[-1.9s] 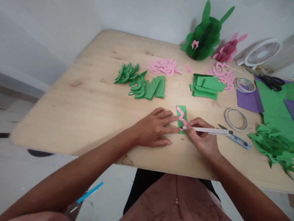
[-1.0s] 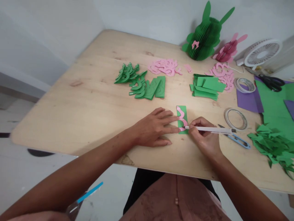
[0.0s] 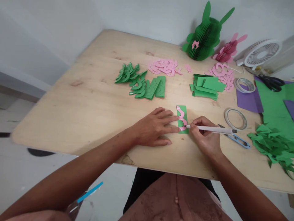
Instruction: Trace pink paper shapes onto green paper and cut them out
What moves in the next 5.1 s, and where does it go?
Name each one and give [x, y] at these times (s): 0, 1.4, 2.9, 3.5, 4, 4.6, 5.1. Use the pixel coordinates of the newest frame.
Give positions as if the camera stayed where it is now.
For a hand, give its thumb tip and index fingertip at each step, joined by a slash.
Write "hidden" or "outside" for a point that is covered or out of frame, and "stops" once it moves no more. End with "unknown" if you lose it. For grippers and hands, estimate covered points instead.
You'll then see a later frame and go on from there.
pink curved paper template: [182, 120] [182, 119] [183, 120] [181, 126] [178, 129] [164, 134] [162, 129]
folded green paper strip: [183, 120] [183, 119] [185, 122] [183, 128] [183, 128] [185, 129] [185, 131]
white pen: [212, 129] [209, 130] [200, 132] [194, 131] [192, 129] [195, 127] [194, 131]
left hand: [172, 143]/[182, 132] [172, 142]/[182, 132] [172, 139]/[179, 126] [174, 139]/[181, 126] [173, 145]/[178, 131] [165, 143]/[168, 132] [163, 142]/[166, 134]
right hand: [191, 125]/[192, 129] [190, 124]/[190, 126] [191, 121]/[186, 114] [186, 123]/[182, 117] [187, 124]/[183, 118] [191, 124]/[186, 116] [187, 126]/[180, 119]

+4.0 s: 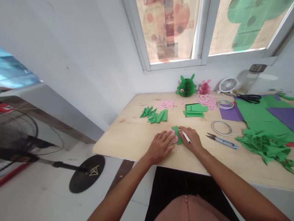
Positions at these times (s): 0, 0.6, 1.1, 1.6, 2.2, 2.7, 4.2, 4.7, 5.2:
pink curved paper template: [175, 137] [167, 142] [165, 138] [165, 140] [164, 138] stops
white pen: [186, 136] [188, 136] [187, 140] [186, 141] [185, 137] [185, 137] [183, 138] [191, 132] [190, 130]
left hand: [172, 147]/[175, 138] [167, 146]/[168, 139] [166, 147]/[168, 141] [164, 147]/[167, 142] [163, 145]/[166, 141] [162, 145]/[166, 140] [170, 128]/[171, 129] [173, 129]/[172, 128] [173, 128]/[172, 126]
right hand: [180, 133]/[177, 129] [182, 131]/[179, 128] [179, 133]/[176, 130] [180, 134]/[176, 130] [182, 133]/[178, 126] [182, 136]/[178, 127] [181, 138]/[175, 130] [182, 131]/[182, 123] [181, 131]/[183, 121]

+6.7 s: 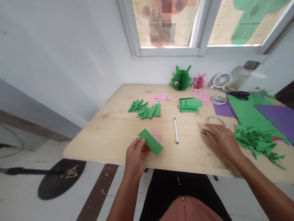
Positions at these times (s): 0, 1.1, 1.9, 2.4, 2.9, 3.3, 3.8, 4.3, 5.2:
folded green paper strip: [151, 142] [150, 142] [150, 141] [151, 138] [163, 143] [170, 136] [172, 134] stops
blue thread snips: [211, 134] [214, 134] [174, 140] [170, 140] [173, 132] [180, 126] [182, 124] stops
left hand: [148, 139]/[144, 142] [146, 138]/[143, 141] [147, 135]/[146, 139] [148, 132]/[147, 135] [161, 136]/[159, 139] [152, 136]/[152, 136] [152, 135]/[154, 134] [153, 136]/[155, 135] [156, 135]/[153, 127]
right hand: [208, 132]/[206, 126] [212, 135]/[211, 130] [171, 135]/[169, 134] [166, 135]/[162, 134] [165, 137]/[166, 137] [171, 130]/[174, 132] [173, 127]/[177, 130] stops

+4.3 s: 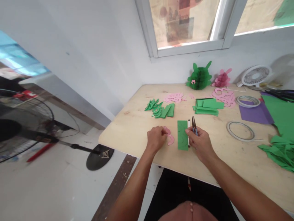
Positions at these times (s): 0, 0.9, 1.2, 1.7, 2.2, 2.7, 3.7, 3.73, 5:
pink curved paper template: [170, 136] [167, 138] [177, 139] [177, 140] [175, 139] [175, 140] stops
folded green paper strip: [183, 135] [182, 136] [181, 137] [180, 139] [179, 138] [180, 139] [179, 140] stops
blue thread snips: [195, 128] [193, 128] [191, 129] [190, 129] [190, 130] stops
left hand: [164, 136]/[166, 135] [165, 136]/[163, 128] [174, 137]/[173, 126] [179, 135]/[175, 128] [179, 134]/[176, 138] [178, 130]/[177, 134] [176, 130]/[176, 135] stops
right hand: [185, 130]/[189, 133] [183, 130]/[187, 133] [181, 131]/[185, 135] [180, 132]/[184, 135] [180, 132]/[183, 135] [178, 134]/[184, 136] stops

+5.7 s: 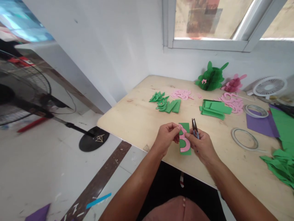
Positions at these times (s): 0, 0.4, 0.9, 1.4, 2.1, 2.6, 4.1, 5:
left hand: [184, 128]/[182, 132] [184, 128]/[182, 132] [186, 138]/[183, 140] [185, 137]/[182, 141] [184, 137]/[181, 140] [185, 138]/[182, 141] [185, 145]/[182, 148] [183, 142]/[182, 148]

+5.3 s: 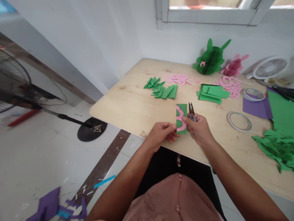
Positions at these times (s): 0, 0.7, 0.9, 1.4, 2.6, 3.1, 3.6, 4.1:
left hand: [179, 126]/[178, 132] [181, 131]/[178, 133] [181, 130]/[178, 133] [182, 130]/[177, 133] [179, 128]/[177, 128] [180, 129]/[176, 130] [180, 129]/[177, 130] [180, 133]/[179, 135]

